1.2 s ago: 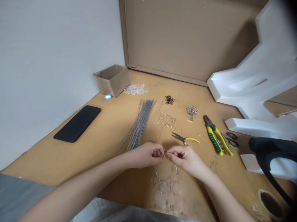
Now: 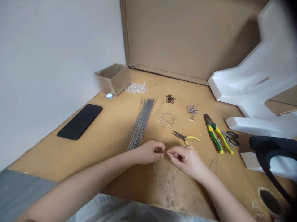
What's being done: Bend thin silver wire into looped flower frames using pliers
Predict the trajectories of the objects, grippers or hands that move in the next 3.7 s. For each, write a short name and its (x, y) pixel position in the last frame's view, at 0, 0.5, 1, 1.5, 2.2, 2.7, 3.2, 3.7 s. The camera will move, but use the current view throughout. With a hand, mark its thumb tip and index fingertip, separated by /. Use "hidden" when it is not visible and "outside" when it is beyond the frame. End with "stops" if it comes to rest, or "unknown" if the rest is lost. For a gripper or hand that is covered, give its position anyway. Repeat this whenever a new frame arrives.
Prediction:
looped silver wire flower frame: (164, 175) (161, 173) (163, 173) (164, 169) stops
left hand: (163, 156)/(162, 158) (164, 155)/(164, 158) (166, 154)/(165, 157) (163, 148)/(165, 148) (163, 148)/(163, 149) (165, 148)/(161, 149) (162, 149)/(160, 150) (165, 149)/(163, 150)
right hand: (169, 154)/(167, 158) (170, 153)/(167, 155) (170, 151)/(169, 155) (170, 149)/(170, 153) (170, 146)/(170, 149) (169, 145)/(168, 149) (170, 147)/(170, 152) (172, 148)/(170, 151)

